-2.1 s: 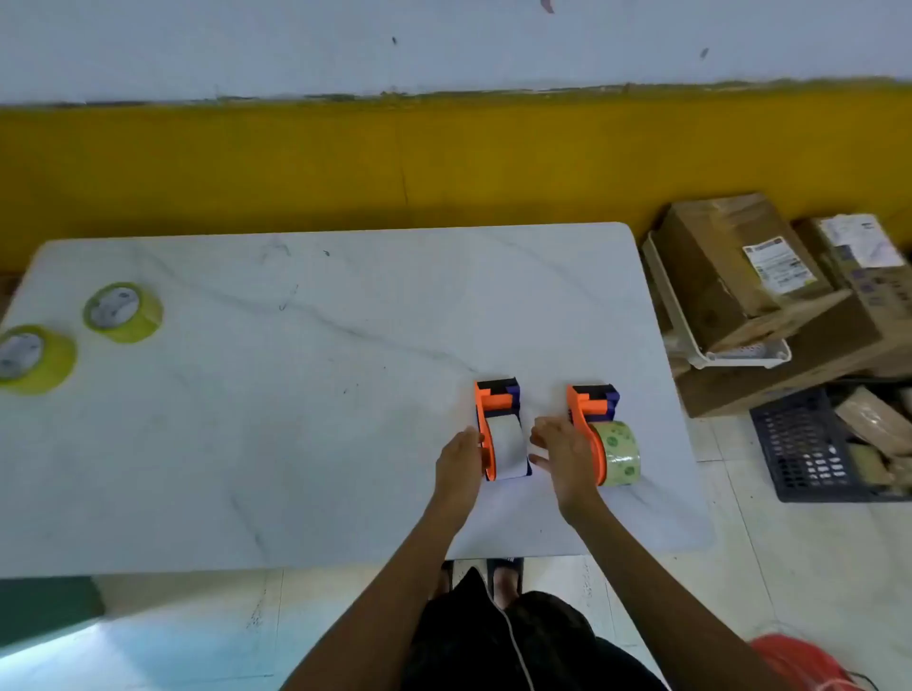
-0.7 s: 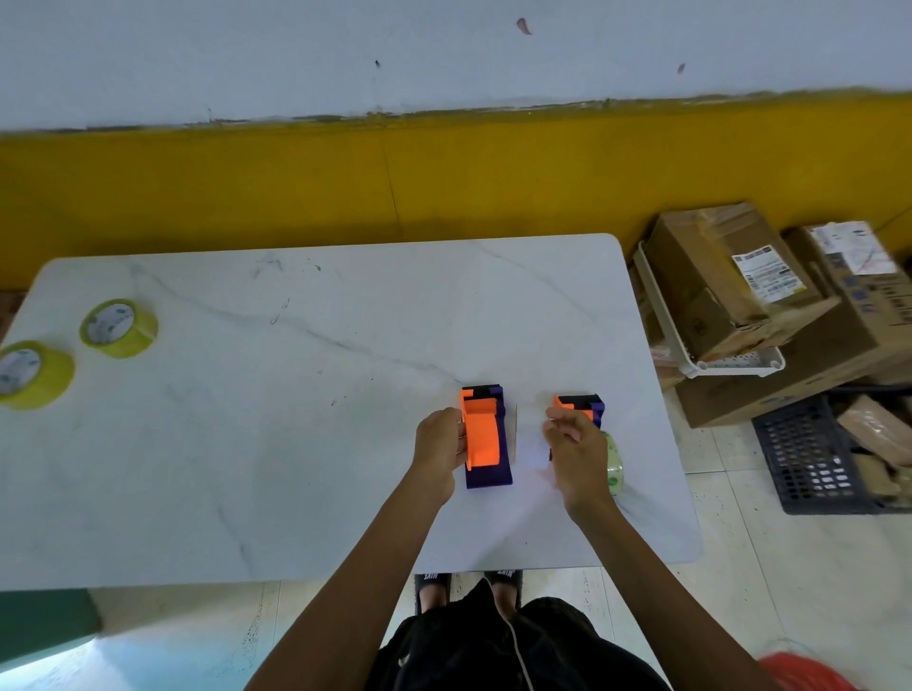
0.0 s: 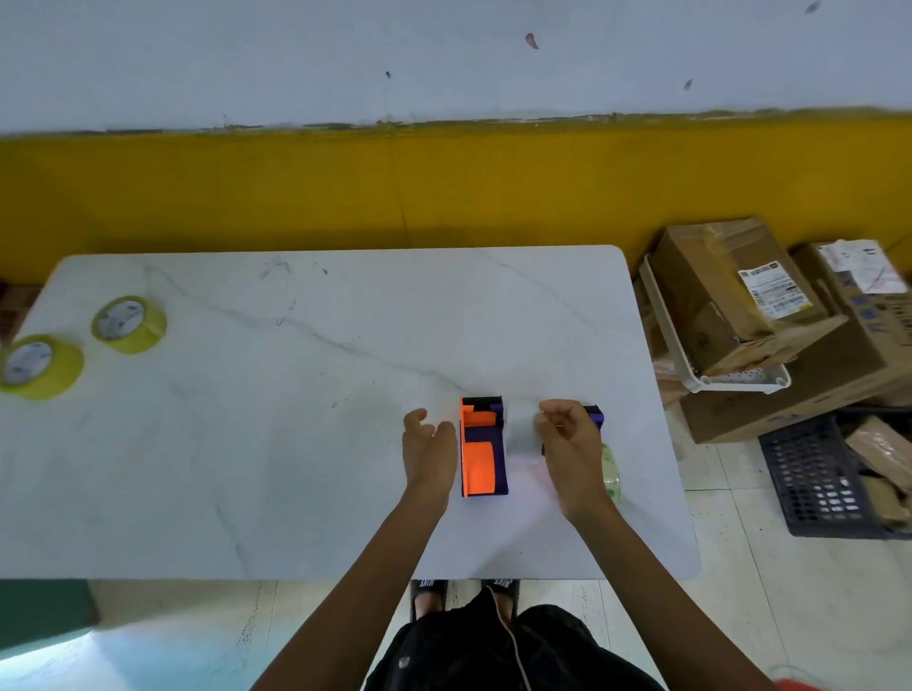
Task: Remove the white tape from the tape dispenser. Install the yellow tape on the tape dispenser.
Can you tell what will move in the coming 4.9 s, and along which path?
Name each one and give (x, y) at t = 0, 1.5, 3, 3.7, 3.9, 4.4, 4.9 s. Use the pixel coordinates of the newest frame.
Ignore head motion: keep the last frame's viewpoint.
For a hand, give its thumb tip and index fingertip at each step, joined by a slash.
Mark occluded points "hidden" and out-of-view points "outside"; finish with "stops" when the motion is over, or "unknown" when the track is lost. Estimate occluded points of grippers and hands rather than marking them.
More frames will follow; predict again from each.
white tape roll: (524, 426) outside (155, 305) (195, 324) stops
yellow tape roll: (128, 323) (128, 323) (128, 323) (128, 323) (129, 317) (138, 318) (183, 255)
left hand: (443, 429)/(430, 411) outside (157, 309)/(140, 318) (155, 309)/(166, 315) (115, 320)/(117, 329) (97, 334)/(105, 327) (121, 237)/(135, 253)
right hand: (540, 416)/(541, 406) outside (193, 319)/(187, 318) (225, 318)/(222, 319) (225, 316)/(222, 316) (205, 311)/(199, 310) (147, 246)/(145, 251)

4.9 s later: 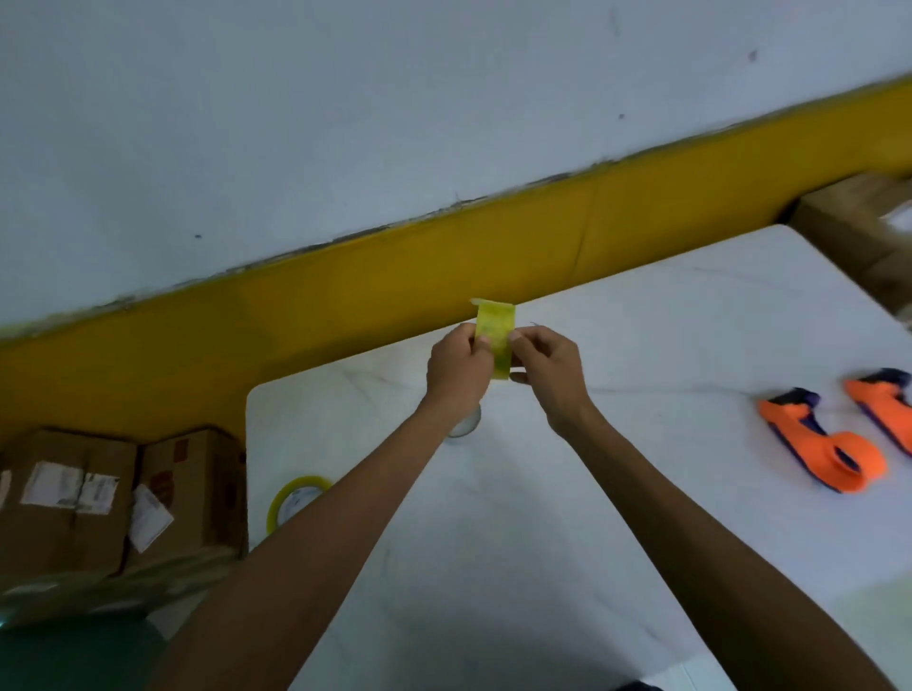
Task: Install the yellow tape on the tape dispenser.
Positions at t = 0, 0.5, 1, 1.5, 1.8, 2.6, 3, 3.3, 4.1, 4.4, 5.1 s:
yellow tape roll: (494, 339) (708, 392) outside outside outside (856, 418) (847, 431) (841, 428) (818, 447) (818, 447) (807, 442)
orange and blue tape dispenser: (822, 443) (822, 443) (822, 443) (822, 443) (822, 443) (822, 443) (794, 440) (796, 436) (783, 434) (781, 438) (774, 435)
left hand: (480, 335)/(487, 349) (708, 386)/(708, 403) outside outside outside (847, 423)/(857, 430) (880, 461)/(898, 463) (867, 430)/(871, 431) (862, 437)/(851, 445) (855, 437)/(847, 450) (879, 416)/(823, 441)
right hand: (514, 336)/(503, 343) (757, 402)/(732, 404) outside outside outside outside (911, 413)/outside (903, 407)/(906, 416) (863, 409)/(832, 396) (814, 408)/(844, 407) (790, 408)/(827, 403)

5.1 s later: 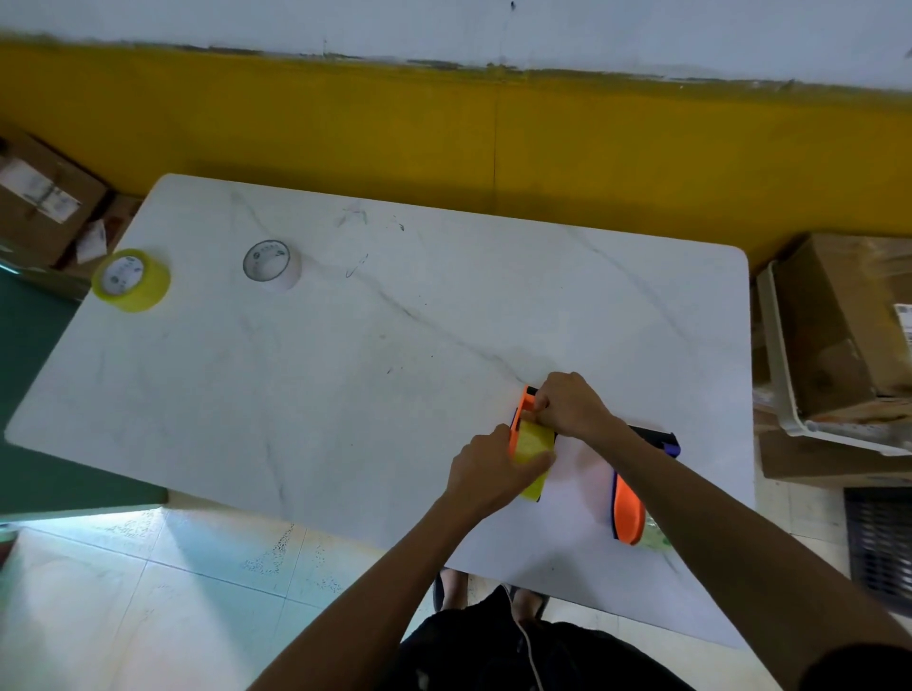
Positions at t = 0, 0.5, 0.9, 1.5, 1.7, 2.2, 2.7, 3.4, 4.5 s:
yellow tape roll: (534, 454) (529, 458) (532, 448) (533, 446) (532, 443) (517, 440) (510, 431) (500, 449) (504, 420)
orange and blue tape dispenser: (532, 439) (532, 440) (533, 431) (534, 429) (533, 427) (523, 424) (514, 418) (518, 423) (513, 405)
left hand: (551, 450)/(512, 449) (549, 474)/(498, 451) (552, 463)/(496, 442) (557, 461)/(499, 439) (555, 457)/(500, 436) (515, 478)/(488, 422) (538, 443)/(484, 421) (515, 472)/(493, 447) (534, 421)/(491, 422)
right hand: (527, 413)/(547, 422) (548, 411)/(554, 408) (546, 395)/(552, 401) (544, 386)/(558, 390) (547, 384)/(556, 391) (546, 351)/(552, 363) (547, 334)/(550, 344) (545, 363)/(553, 371) (549, 400)/(515, 410)

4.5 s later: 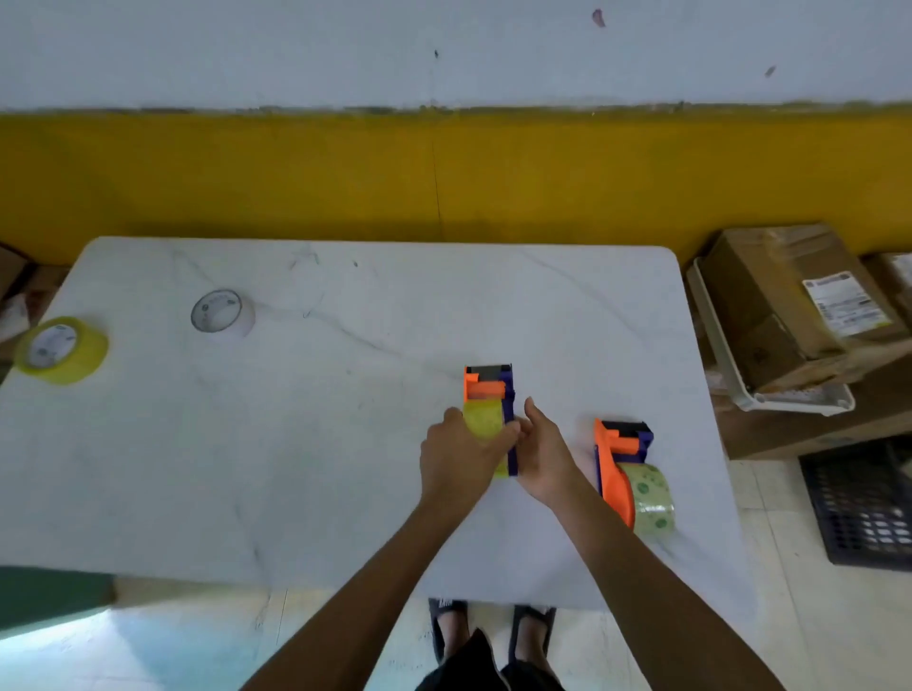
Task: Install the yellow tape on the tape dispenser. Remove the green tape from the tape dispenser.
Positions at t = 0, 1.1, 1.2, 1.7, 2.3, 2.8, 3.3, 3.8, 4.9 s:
green patterned tape roll: (648, 500) (648, 500) (648, 500) (657, 500) (707, 438) (328, 462) outside outside (63, 351)
yellow tape roll: (484, 427) (504, 460) (498, 470) stops
orange and blue tape dispenser: (490, 415) (503, 445) stops
left hand: (515, 422)/(473, 432) (538, 458)/(475, 434) (545, 450)/(492, 412) (621, 497)/(630, 504) (590, 456)/(591, 441) (302, 463)/(303, 511) outside outside (36, 344)/(11, 363)
right hand: (525, 402)/(494, 416) (617, 425)/(600, 429) (657, 423)/(640, 430) (664, 472)/(664, 487) (721, 410)/(726, 426) (323, 436)/(328, 456) outside outside (56, 335)/(47, 342)

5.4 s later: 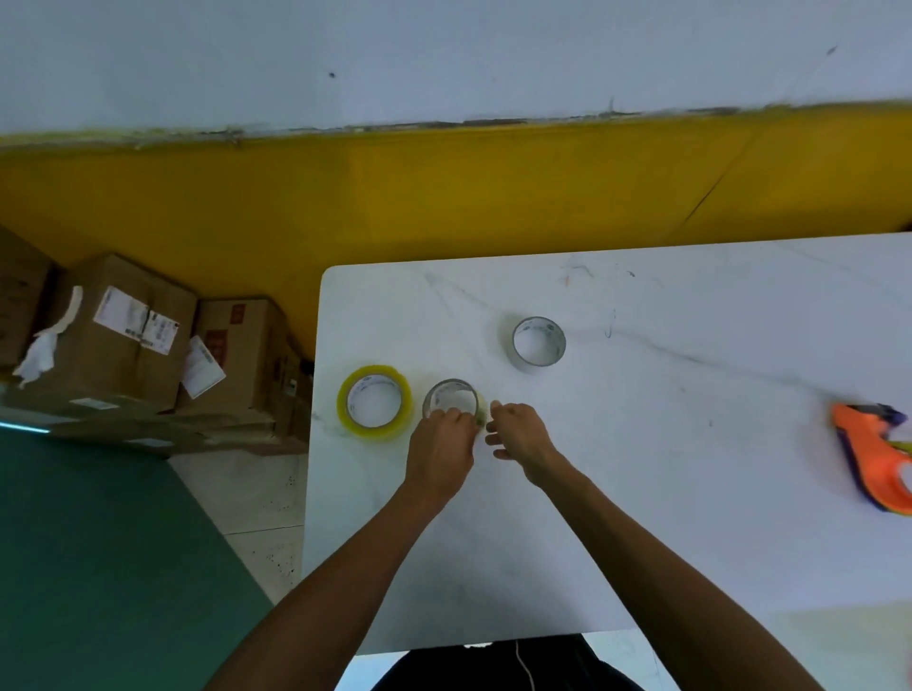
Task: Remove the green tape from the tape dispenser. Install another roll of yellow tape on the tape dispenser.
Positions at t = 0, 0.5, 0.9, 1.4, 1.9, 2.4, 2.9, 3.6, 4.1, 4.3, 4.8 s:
yellow tape roll: (375, 402) (375, 402) (374, 399) (388, 379) (595, 411) (836, 522) outside outside outside outside outside
left hand: (470, 425)/(468, 427) (435, 435)/(442, 412) (393, 443)/(392, 440) (391, 394)/(385, 397) (587, 416)/(584, 432) (854, 532)/(847, 548) outside outside outside outside outside
right hand: (496, 403)/(487, 421) (501, 407)/(490, 426) (498, 402)/(491, 418) (516, 400)/(508, 413) (640, 403)/(622, 418) (903, 537)/(880, 535) outside outside outside outside outside

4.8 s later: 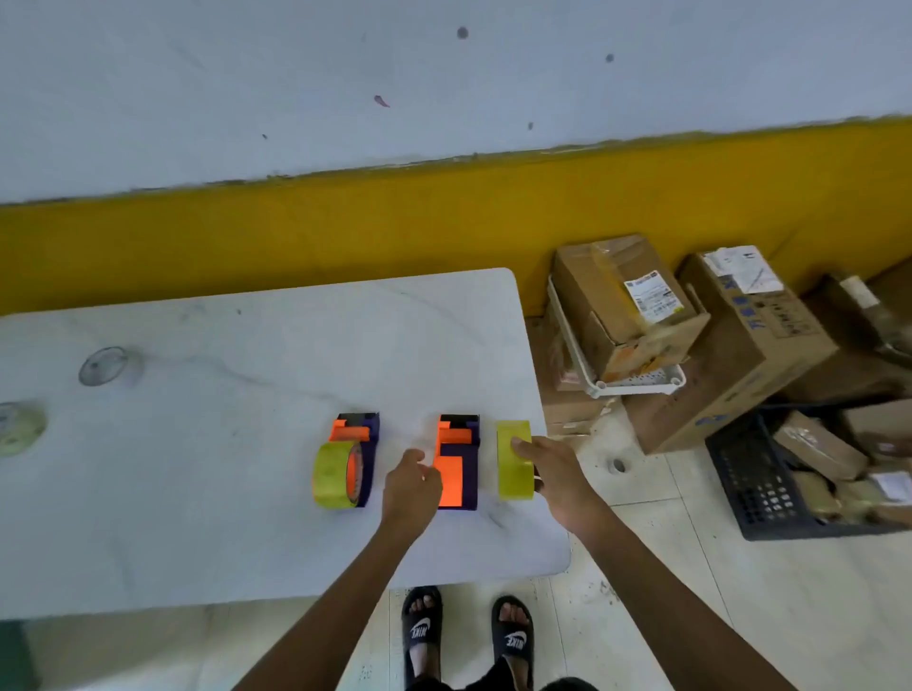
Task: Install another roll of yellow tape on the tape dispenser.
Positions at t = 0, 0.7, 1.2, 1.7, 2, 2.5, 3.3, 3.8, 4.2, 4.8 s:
yellow tape roll: (514, 459) (454, 478) (452, 478) (451, 476) (454, 474) (458, 478) (447, 493) (442, 489) (435, 463) (427, 421)
orange and blue tape dispenser: (456, 462) (456, 464) (454, 459) (453, 460) (455, 460) (458, 464) (460, 479) (458, 478) (460, 441) (455, 393)
left hand: (426, 472)/(424, 457) (435, 465)/(444, 470) (443, 463)/(444, 478) (441, 460)/(437, 479) (441, 456)/(438, 482) (457, 454)/(440, 480) (471, 495)/(430, 499) (452, 507)/(427, 498) (445, 486)/(426, 469) (445, 435)/(419, 433)
right hand: (507, 442)/(515, 455) (455, 464)/(447, 474) (456, 442)/(457, 426) (440, 441)/(445, 443) (460, 427)/(468, 435) (466, 428)/(474, 434) (485, 411)/(477, 407) (503, 385)/(502, 381) (485, 402)/(484, 404) (448, 413)/(440, 415)

